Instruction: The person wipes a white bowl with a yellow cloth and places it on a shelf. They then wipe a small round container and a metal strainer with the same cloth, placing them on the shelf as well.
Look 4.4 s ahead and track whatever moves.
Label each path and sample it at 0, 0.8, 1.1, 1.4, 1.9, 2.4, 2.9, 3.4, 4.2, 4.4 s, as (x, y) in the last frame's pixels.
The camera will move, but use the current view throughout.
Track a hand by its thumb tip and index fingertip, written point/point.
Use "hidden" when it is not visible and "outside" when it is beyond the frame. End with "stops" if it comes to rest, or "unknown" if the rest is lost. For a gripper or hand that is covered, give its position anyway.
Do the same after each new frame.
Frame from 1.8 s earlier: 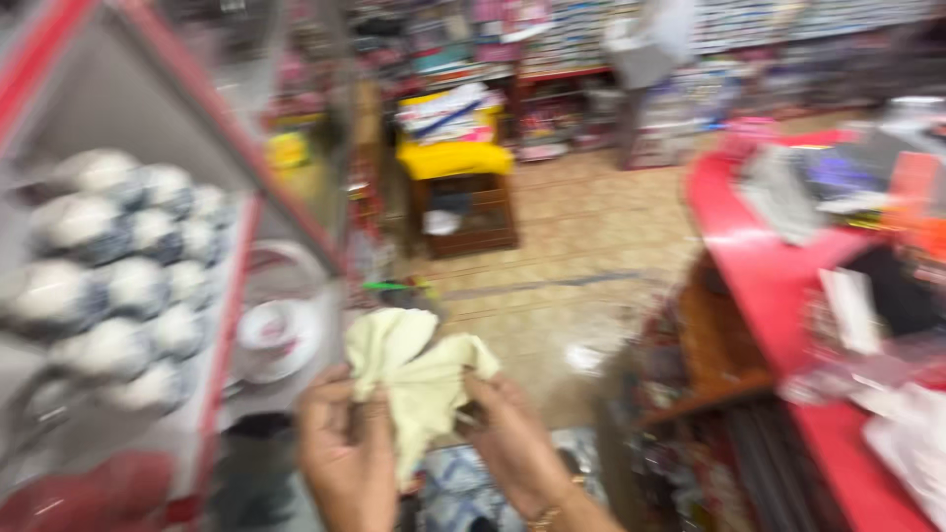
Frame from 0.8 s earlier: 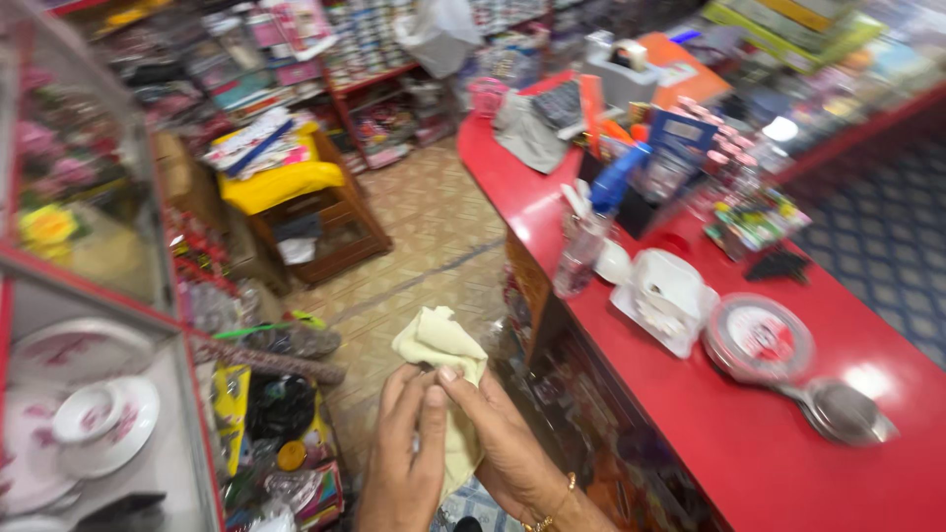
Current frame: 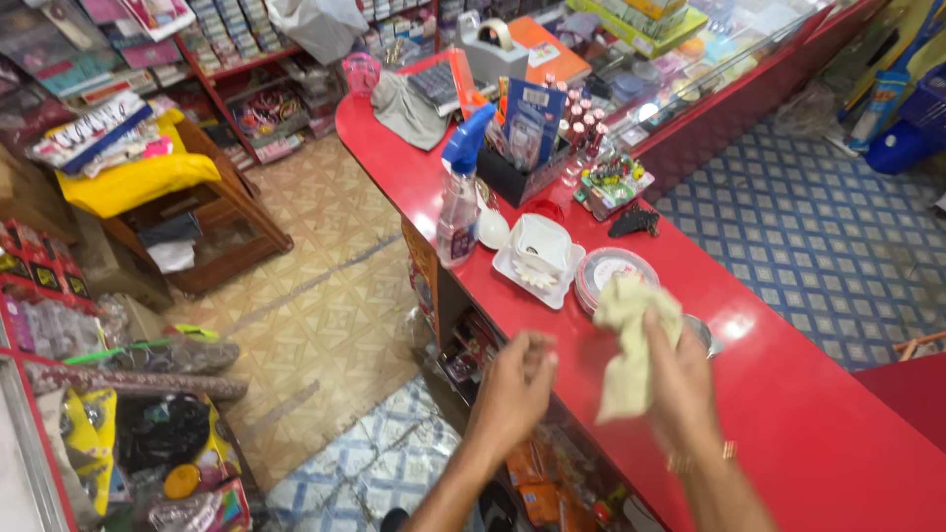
pale yellow cloth: (633, 337) (666, 279) (655, 274) (490, 332) (234, 473) outside outside outside outside (89, 522)
round steel container with pink-rimmed lid: (609, 281) (629, 275) (613, 277) (442, 345) outside outside outside outside outside outside
left hand: (554, 355)/(548, 344) (632, 304)/(595, 278) (596, 296)/(562, 294) (434, 361)/(413, 341) outside outside outside outside outside outside
right hand: (653, 314)/(635, 305) (673, 254)/(652, 247) (668, 252)/(643, 242) (500, 326)/(480, 312) (255, 480)/(246, 418) outside outside outside outside outside/(21, 526)

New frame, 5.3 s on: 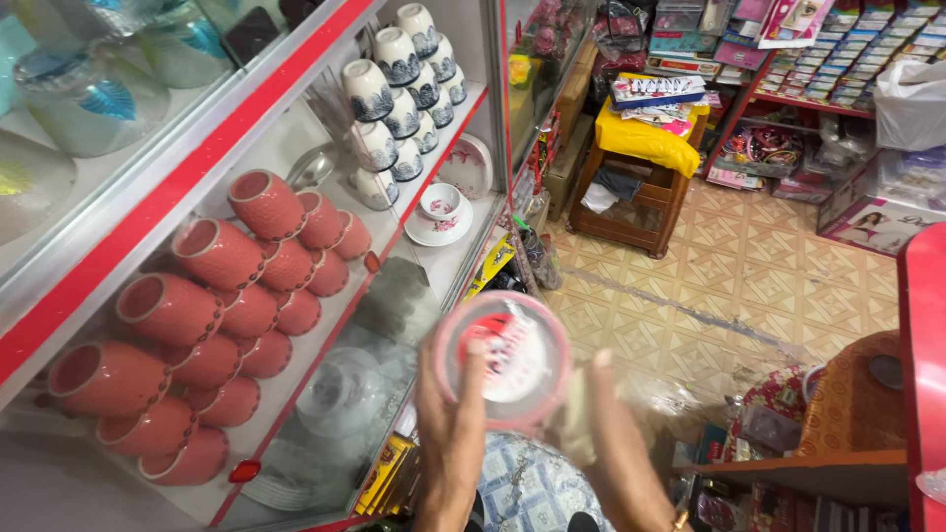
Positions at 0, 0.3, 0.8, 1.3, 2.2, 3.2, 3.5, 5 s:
pale yellow cloth: (576, 418) (576, 347) (573, 333) (513, 286) (580, 360) (518, 349) (489, 344) (572, 336)
round steel container with pink-rimmed lid: (501, 361) (524, 377) (536, 387) (496, 342) (507, 355) (536, 349) (497, 355) (506, 325)
left hand: (477, 345)/(460, 316) (505, 364)/(479, 329) (510, 365)/(493, 337) (473, 319)/(470, 298) (439, 323)/(485, 325) (479, 330)/(526, 313) (447, 320)/(495, 304) (475, 308)/(483, 297)
right hand: (586, 366)/(552, 367) (582, 359)/(582, 325) (560, 357)/(549, 326) (516, 340)/(504, 272) (540, 388)/(541, 321) (512, 382)/(521, 307) (500, 394)/(483, 327) (538, 333)/(561, 286)

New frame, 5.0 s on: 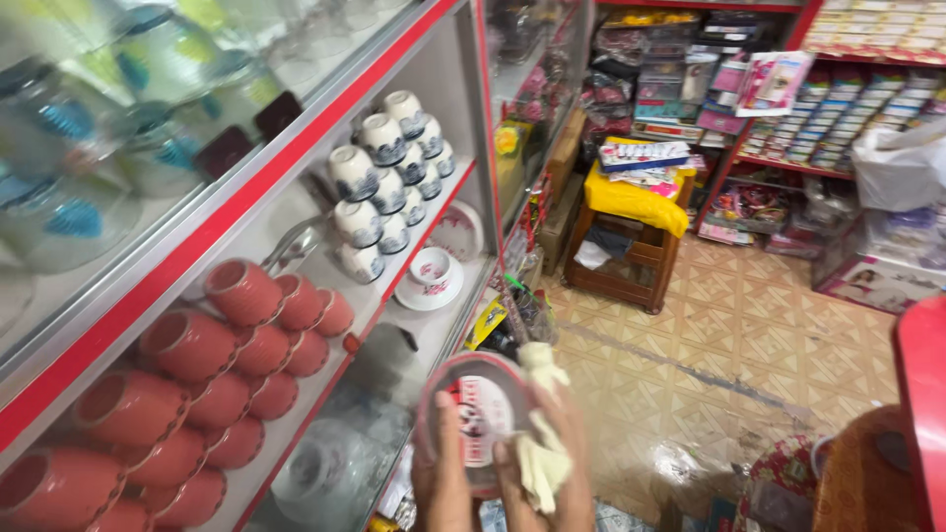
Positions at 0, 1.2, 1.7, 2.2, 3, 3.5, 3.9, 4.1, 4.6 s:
pale yellow cloth: (542, 436) (511, 455) (590, 430) (590, 447) (642, 455) (647, 455) (663, 445) (547, 448) (499, 455)
round steel container with pink-rimmed lid: (477, 421) (467, 415) (500, 406) (497, 393) (561, 427) (556, 458) (526, 408) (542, 410) (490, 416)
left hand: (447, 402)/(458, 386) (435, 399)/(461, 378) (460, 384)/(468, 361) (459, 390)/(468, 363) (514, 421)/(539, 405) (537, 447)/(515, 400) (489, 418)/(474, 392) (516, 443)/(495, 396) (462, 425)/(450, 387)
right hand: (508, 433)/(529, 382) (492, 436)/(508, 376) (577, 426)/(576, 376) (605, 417)/(554, 399) (633, 414)/(595, 387) (587, 469)/(572, 434) (634, 434)/(635, 391) (536, 487)/(529, 399) (509, 485)/(464, 427)

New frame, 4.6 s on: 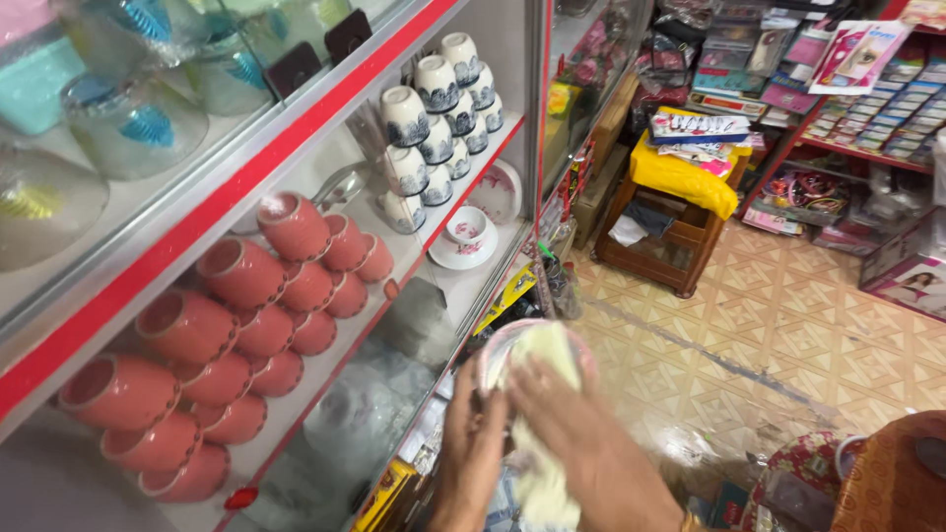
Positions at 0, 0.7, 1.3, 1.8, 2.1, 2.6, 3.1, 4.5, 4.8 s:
pale yellow cloth: (542, 414) (597, 402) (661, 390) (619, 440) (625, 398) (613, 460) (643, 444) (494, 263) (464, 298)
round steel container with pink-rimmed lid: (532, 377) (497, 373) (531, 383) (551, 446) (535, 451) (530, 443) (549, 429) (465, 252) (443, 292)
left hand: (505, 381)/(493, 344) (481, 397)/(494, 345) (515, 402)/(508, 368) (548, 460)/(518, 409) (523, 464)/(486, 417) (540, 493)/(534, 461) (513, 402)/(507, 384) (492, 280)/(449, 289) (482, 287)/(443, 297)
right hand: (547, 444)/(512, 382) (534, 403)/(555, 375) (643, 393)/(650, 359) (599, 435)/(571, 372) (612, 407)/(605, 348) (624, 384)/(576, 400) (602, 423)/(607, 399) (472, 243)/(471, 247) (441, 282)/(432, 275)

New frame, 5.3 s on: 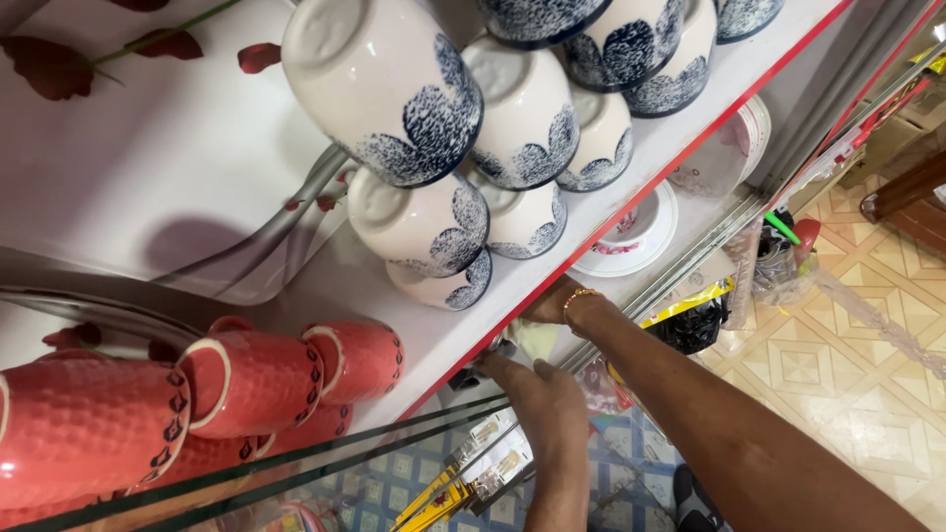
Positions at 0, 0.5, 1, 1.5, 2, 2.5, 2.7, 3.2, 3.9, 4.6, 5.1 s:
pale yellow cloth: (535, 340) (534, 340) (570, 321) (531, 530) outside hidden hidden hidden hidden hidden hidden
round steel container with pink-rimmed lid: (459, 347) (429, 350) (399, 353) stops
left hand: (540, 363)/(480, 353) (537, 361)/(475, 358) (585, 378)/(537, 326) outside/(518, 504) outside unknown
right hand: (510, 304)/(504, 286) (502, 313)/(502, 291) (567, 271)/(571, 264) (536, 531)/(521, 496) outside unknown

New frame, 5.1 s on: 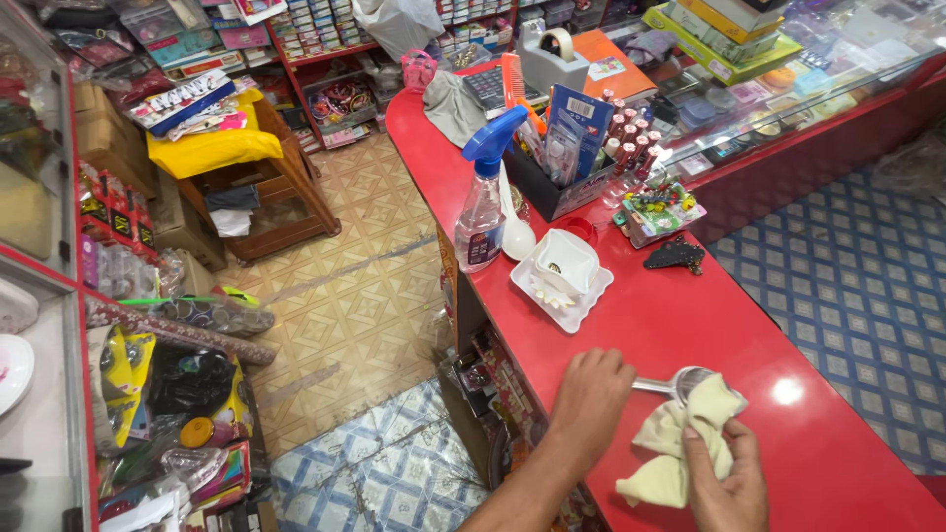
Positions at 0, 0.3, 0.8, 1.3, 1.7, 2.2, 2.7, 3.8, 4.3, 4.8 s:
pale yellow cloth: (683, 439) (628, 434) (649, 435) (500, 330) (477, 276) (483, 275) (503, 302) (580, 442) (619, 464) (568, 487)
metal strainer: (680, 386) (625, 367) (619, 366) (633, 367) stops
white plastic spoon: (513, 222) (513, 222) (513, 222) (513, 222) (513, 222) (521, 228) (526, 212) (587, 360) (594, 339) (494, 362)
white plastic spoon: hidden hidden hidden hidden (475, 174) (504, 202) (510, 186) (588, 362) (604, 351) (528, 384)
left hand: (612, 394)/(624, 381) (563, 416)/(568, 397) (569, 403)/(561, 393) (407, 273)/(406, 269) (439, 171)/(446, 162) (494, 186)/(506, 187) (494, 170)/(501, 171) (531, 390)/(537, 382) (556, 380)/(564, 371) (459, 411)/(472, 391)
right hand: (689, 432)/(707, 414) (636, 426)/(637, 406) (663, 414)/(679, 393) (517, 309)/(518, 287) (502, 253)/(499, 246) (501, 259)/(506, 255) (525, 285)/(531, 279) (594, 407)/(591, 393) (637, 431)/(636, 417) (607, 439)/(584, 424)

